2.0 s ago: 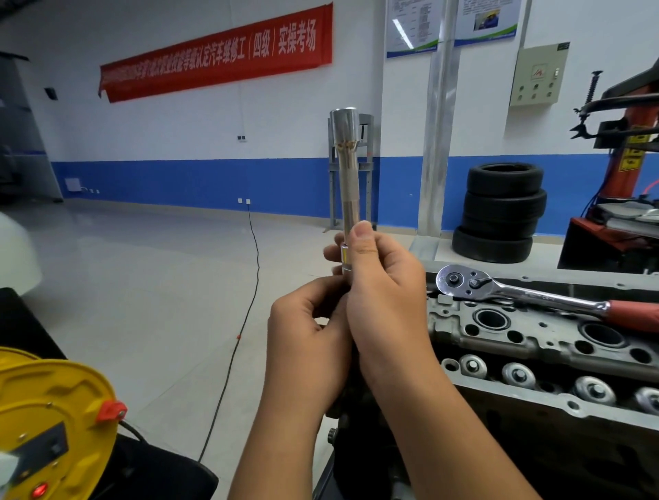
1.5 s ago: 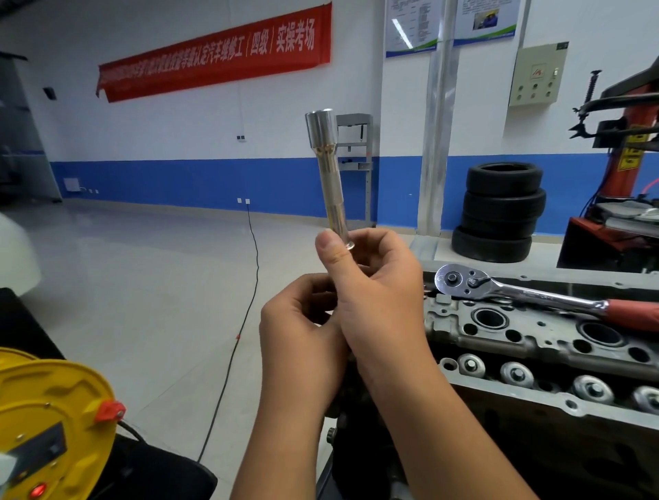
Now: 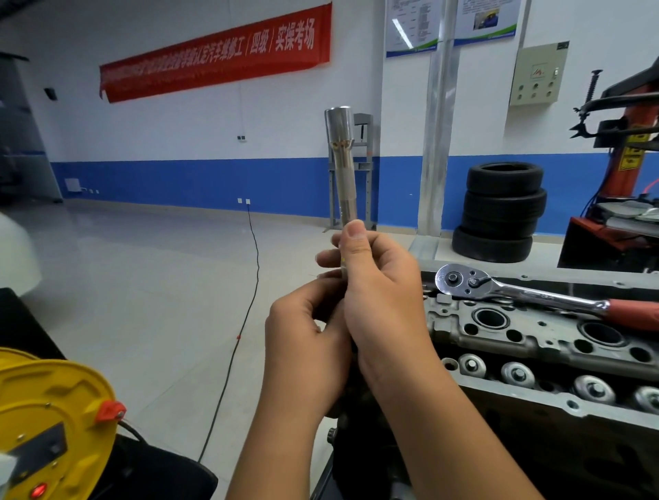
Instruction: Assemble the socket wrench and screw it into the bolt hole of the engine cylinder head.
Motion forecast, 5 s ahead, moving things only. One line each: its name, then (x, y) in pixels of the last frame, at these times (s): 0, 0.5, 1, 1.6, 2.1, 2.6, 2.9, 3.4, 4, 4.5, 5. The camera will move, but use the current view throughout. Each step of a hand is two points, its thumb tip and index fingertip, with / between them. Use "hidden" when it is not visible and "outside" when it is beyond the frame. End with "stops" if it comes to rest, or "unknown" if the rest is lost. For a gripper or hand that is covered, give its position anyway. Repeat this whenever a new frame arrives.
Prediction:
chrome extension bar with socket: (346, 192) (338, 192) (351, 190) (348, 193) (336, 195) (340, 193) (349, 194) (355, 193) (324, 198) (334, 195) (318, 199)
right hand: (342, 217)/(326, 245) (331, 222)/(334, 238) (326, 225)/(336, 241) (341, 224)/(331, 238) (331, 229)/(333, 237) (329, 230)/(338, 238) (352, 223)/(335, 244) (353, 225)/(343, 234) (308, 241)/(334, 243) (321, 238)/(338, 241) (312, 244)/(330, 246)

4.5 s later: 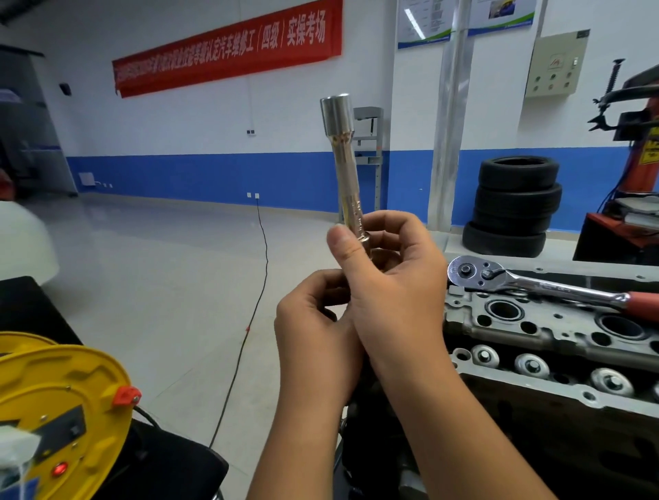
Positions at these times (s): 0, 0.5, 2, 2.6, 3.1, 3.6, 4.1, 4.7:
chrome extension bar with socket: (348, 183) (332, 187) (339, 188) (334, 186) (343, 185) (352, 183) (354, 186) (333, 187)
left hand: (367, 291)/(373, 281) (364, 296)/(376, 276) (359, 290)/(379, 280) (362, 295)/(372, 276) (364, 300)/(382, 268) (362, 299)/(383, 274) stops
right hand: (335, 226)/(351, 230) (325, 232)/(344, 234) (351, 224)/(359, 221) (332, 226)/(357, 218) (328, 232)/(361, 221) (349, 223)/(369, 215) (353, 221)/(371, 212) (319, 236)/(362, 227)

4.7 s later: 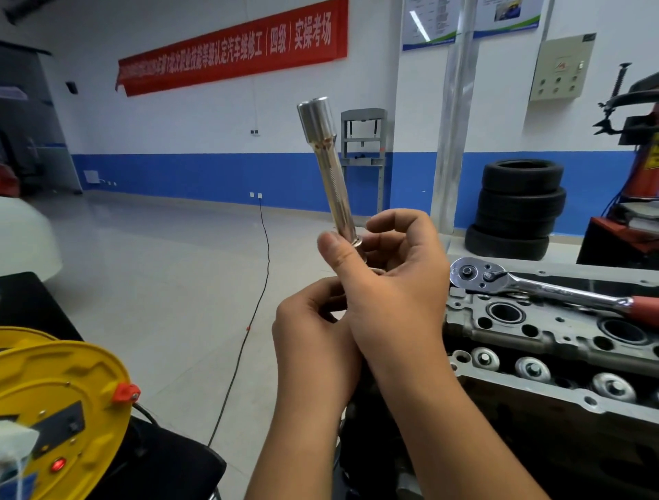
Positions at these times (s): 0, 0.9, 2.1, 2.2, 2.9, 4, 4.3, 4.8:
left hand: (361, 303)/(380, 274) (365, 296)/(376, 275) (366, 291)/(380, 275) (358, 290)/(378, 280) (361, 292)/(378, 283) (361, 293)/(378, 275) (364, 296)/(374, 273) (367, 293)/(380, 277)
right hand: (320, 235)/(362, 226) (328, 230)/(354, 225) (332, 232)/(349, 222) (343, 225)/(353, 219) (349, 223)/(360, 230) (337, 226)/(360, 228) (322, 232)/(360, 230) (338, 227)/(362, 233)

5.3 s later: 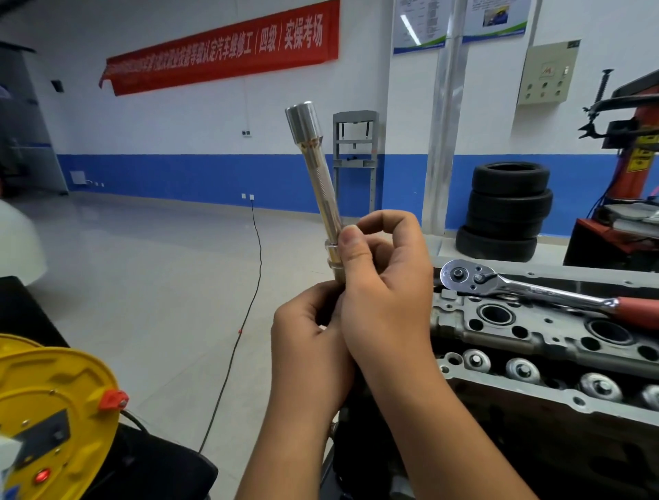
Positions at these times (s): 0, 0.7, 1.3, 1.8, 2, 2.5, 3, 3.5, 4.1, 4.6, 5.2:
left hand: (353, 300)/(372, 292) (358, 296)/(370, 277) (357, 300)/(361, 282) (350, 301)/(359, 279) (352, 299)/(365, 285) (355, 297)/(364, 283) (357, 300)/(364, 274) (354, 307)/(369, 283) (349, 296)/(367, 289) (345, 306)/(358, 286) (351, 290)/(369, 280)
right hand: (344, 228)/(353, 232) (327, 230)/(353, 233) (326, 225)/(349, 229) (321, 229)/(354, 229) (339, 221)/(351, 231) (335, 223)/(349, 229) (316, 236)/(351, 228) (327, 232)/(353, 237) (335, 227)/(349, 229) (313, 232)/(353, 229) (334, 225)/(356, 229)

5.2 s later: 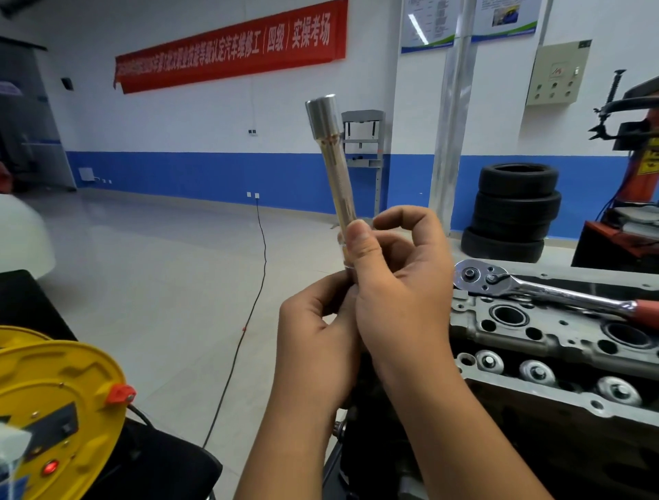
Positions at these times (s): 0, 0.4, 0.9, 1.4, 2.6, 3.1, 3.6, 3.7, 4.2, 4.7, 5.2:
right hand: (348, 222)/(370, 226) (340, 226)/(358, 226) (340, 225)/(363, 222) (338, 227)/(371, 221) (330, 229)/(368, 222) (336, 230)/(362, 225) (347, 230)/(365, 229) (356, 229)/(366, 224) (348, 222)/(342, 235) (338, 230)/(347, 236) (347, 225)/(331, 239)

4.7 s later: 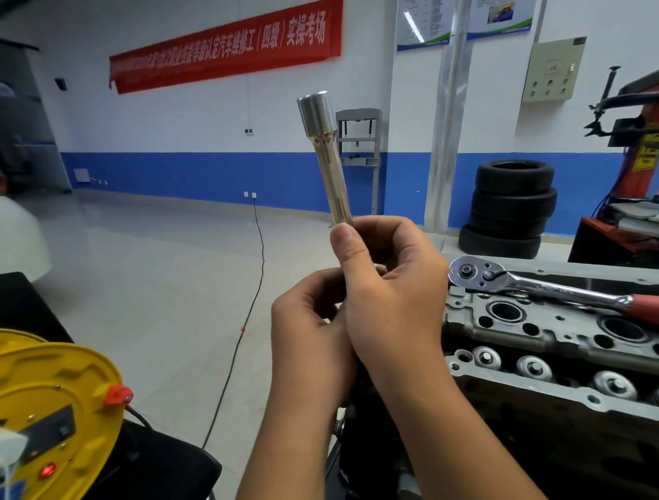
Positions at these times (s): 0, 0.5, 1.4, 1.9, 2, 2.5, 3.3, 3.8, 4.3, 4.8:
chrome extension bar with socket: (333, 182) (333, 183) (350, 180) (344, 180) (334, 182) (336, 182) (339, 181) (337, 182) (342, 179) (342, 180)
left hand: (360, 290)/(381, 271) (355, 294)/(374, 288) (366, 302)/(390, 290) (358, 298)/(378, 276) (353, 301)/(378, 274) (356, 302)/(386, 273) (351, 305)/(371, 279) (361, 306)/(385, 285) (361, 300)/(392, 281) (356, 300)/(385, 280)
right hand: (333, 227)/(343, 234) (343, 222)/(326, 237) (340, 215)/(344, 233) (339, 219)/(352, 228) (326, 224)/(352, 230) (319, 232)/(346, 233) (320, 231)/(341, 238) (323, 228)/(339, 237) (331, 222)/(345, 229) (329, 221)/(339, 237)

